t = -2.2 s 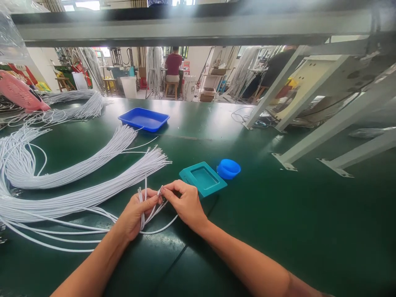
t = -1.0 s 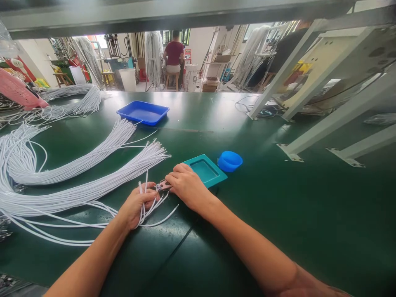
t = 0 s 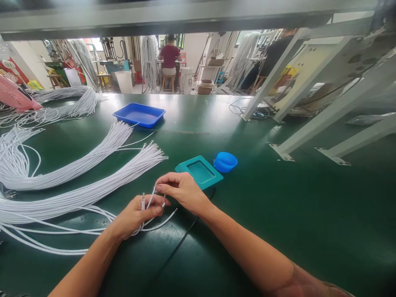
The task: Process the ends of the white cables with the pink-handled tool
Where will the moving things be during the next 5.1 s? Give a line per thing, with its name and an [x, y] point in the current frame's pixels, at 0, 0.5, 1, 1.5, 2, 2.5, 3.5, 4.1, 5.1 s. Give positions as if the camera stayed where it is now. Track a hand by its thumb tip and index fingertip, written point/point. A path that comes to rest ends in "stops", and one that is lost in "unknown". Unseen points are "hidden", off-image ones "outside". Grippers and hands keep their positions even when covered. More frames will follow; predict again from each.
left hand: [163, 209]/[167, 206] [160, 201]/[158, 197] [157, 199]/[155, 196] [158, 200]/[154, 198] [154, 195]/[154, 195] [155, 199]/[155, 201] [152, 192]/[151, 196] [155, 195]/[152, 186] [154, 195]/[155, 189]
right hand: [157, 187]/[156, 187] [161, 189]/[159, 191] [158, 187]/[157, 188] [158, 186]/[158, 184] [155, 186]/[153, 188] [153, 195]/[154, 193] [156, 187]/[154, 191] [166, 188]/[167, 190] [173, 170]/[170, 160]

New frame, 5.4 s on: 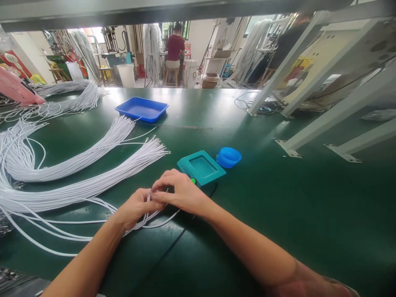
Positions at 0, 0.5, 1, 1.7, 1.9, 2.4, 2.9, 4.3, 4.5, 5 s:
small bunch of white cables: [147, 211] [146, 205] [146, 204] [146, 203] [147, 203] [147, 203] [148, 203] [148, 210] [147, 215] [146, 207]
left hand: [165, 204]/[164, 205] [159, 193]/[158, 188] [156, 188]/[156, 192] [155, 186]/[155, 191] [155, 186]/[155, 192] [156, 187]/[157, 182] [158, 189]/[156, 182] [163, 200]/[162, 202] [163, 206]/[163, 204] [156, 195]/[155, 194]
right hand: [154, 194]/[154, 193] [158, 185]/[158, 185] [157, 189]/[152, 171] [160, 181]/[157, 182] [162, 175]/[157, 176] [161, 183]/[162, 186] [170, 179]/[170, 180] [157, 191]/[158, 191] [155, 196]/[154, 197] [154, 187]/[154, 187]

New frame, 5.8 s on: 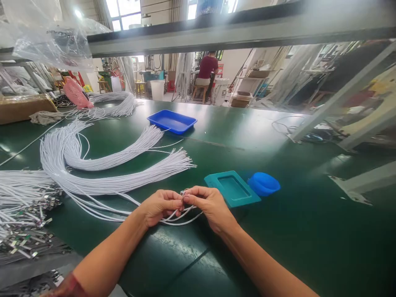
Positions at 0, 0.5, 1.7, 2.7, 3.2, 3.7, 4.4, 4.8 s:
small bunch of white cables: [175, 214] [177, 210] [178, 210] [178, 211] [174, 216] [169, 251] [172, 252] [172, 262]
small bunch of white cables: hidden hidden hidden hidden hidden [164, 171] [173, 178] [172, 177]
left hand: [183, 204]/[181, 205] [184, 197]/[181, 199] [184, 200]/[180, 189] [182, 202]/[183, 192] [164, 175]/[158, 165] [166, 166]/[163, 157] [167, 184]/[171, 180] [183, 177]/[183, 179]
right hand: [183, 197]/[184, 197] [189, 193]/[185, 197] [191, 191]/[194, 195] [222, 176]/[216, 165] [157, 241]/[161, 210] [174, 277]/[165, 254] [177, 275]/[171, 260] [176, 283]/[175, 273]

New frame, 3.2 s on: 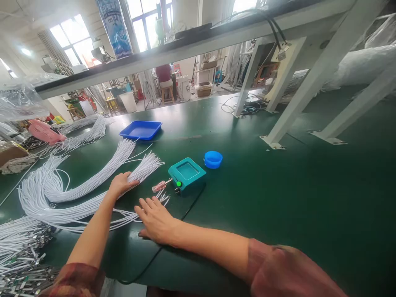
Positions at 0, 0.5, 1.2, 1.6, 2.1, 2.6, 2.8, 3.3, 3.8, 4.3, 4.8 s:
small bunch of white cables: [148, 210] [148, 238] [148, 237] [149, 245] [150, 237] stops
small bunch of white cables: hidden [138, 178] [149, 181] [141, 180] [145, 194] [139, 196] [137, 194] [137, 195] [137, 194] [138, 195] [142, 193]
left hand: [139, 181]/[134, 175] [138, 174]/[135, 167] [144, 188]/[147, 183] [149, 178]/[152, 179] [149, 196]/[153, 197] [150, 197]/[151, 197] [148, 195]/[150, 197] [148, 197]/[149, 199] [146, 195]/[147, 199] [147, 194]/[148, 197] [149, 193]/[152, 189]
right hand: [139, 233]/[137, 209] [154, 254]/[145, 240] [154, 251]/[150, 242] [154, 256]/[153, 250] [150, 187]/[151, 189] [148, 190]/[150, 192] [147, 189]/[148, 192] [146, 192]/[145, 190] [145, 190]/[146, 193] [150, 195]/[148, 195] [156, 189]/[153, 187]

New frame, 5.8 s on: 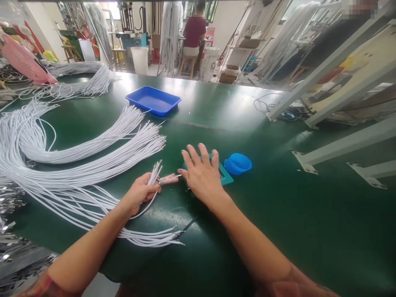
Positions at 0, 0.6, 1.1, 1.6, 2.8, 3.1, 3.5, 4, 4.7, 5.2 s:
small bunch of white cables: [153, 180] [151, 182] [146, 183] [145, 183] [145, 183] [145, 184] [150, 189] [147, 181] [145, 179] [150, 181]
left hand: [162, 186]/[160, 180] [159, 189]/[162, 188] [158, 187]/[158, 185] [159, 189]/[158, 186] [157, 187]/[156, 188] [158, 188]/[156, 189] [162, 195]/[161, 195] [158, 187]/[156, 190] [155, 183]/[158, 180] [161, 185]/[160, 177]
right hand: [177, 171]/[179, 155] [168, 174]/[167, 171] [168, 170]/[167, 173] [160, 180]/[161, 182] [159, 182]/[159, 183] [161, 183]/[165, 188] [171, 188]/[172, 193] [162, 179]/[157, 182] [163, 184]/[157, 185] [168, 180]/[164, 181]

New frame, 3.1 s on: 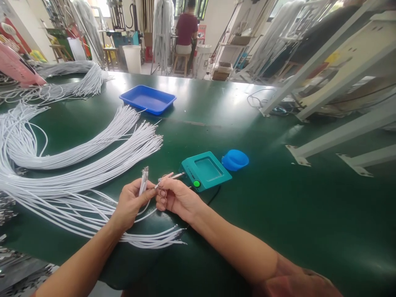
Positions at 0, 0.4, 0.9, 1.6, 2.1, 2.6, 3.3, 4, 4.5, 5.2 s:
small bunch of white cables: [144, 186] [149, 191] [145, 184] [143, 182] [148, 183] [150, 182] [148, 182] [148, 182] [149, 185] [145, 188]
left hand: [156, 190]/[155, 191] [161, 197]/[160, 197] [157, 189]/[154, 192] [154, 185]/[156, 182] [159, 186]/[158, 179] [161, 187]/[159, 181] [159, 187]/[158, 180] [158, 187]/[163, 185] [160, 190]/[159, 188] [160, 193]/[156, 194]
right hand: [159, 185]/[164, 189] [170, 190]/[172, 194] [160, 181]/[156, 184] [161, 186]/[156, 187] [167, 182]/[163, 182] [171, 179]/[174, 183] [182, 166]/[180, 151] [165, 181]/[164, 183] [168, 176]/[168, 174] [177, 166]/[177, 168]

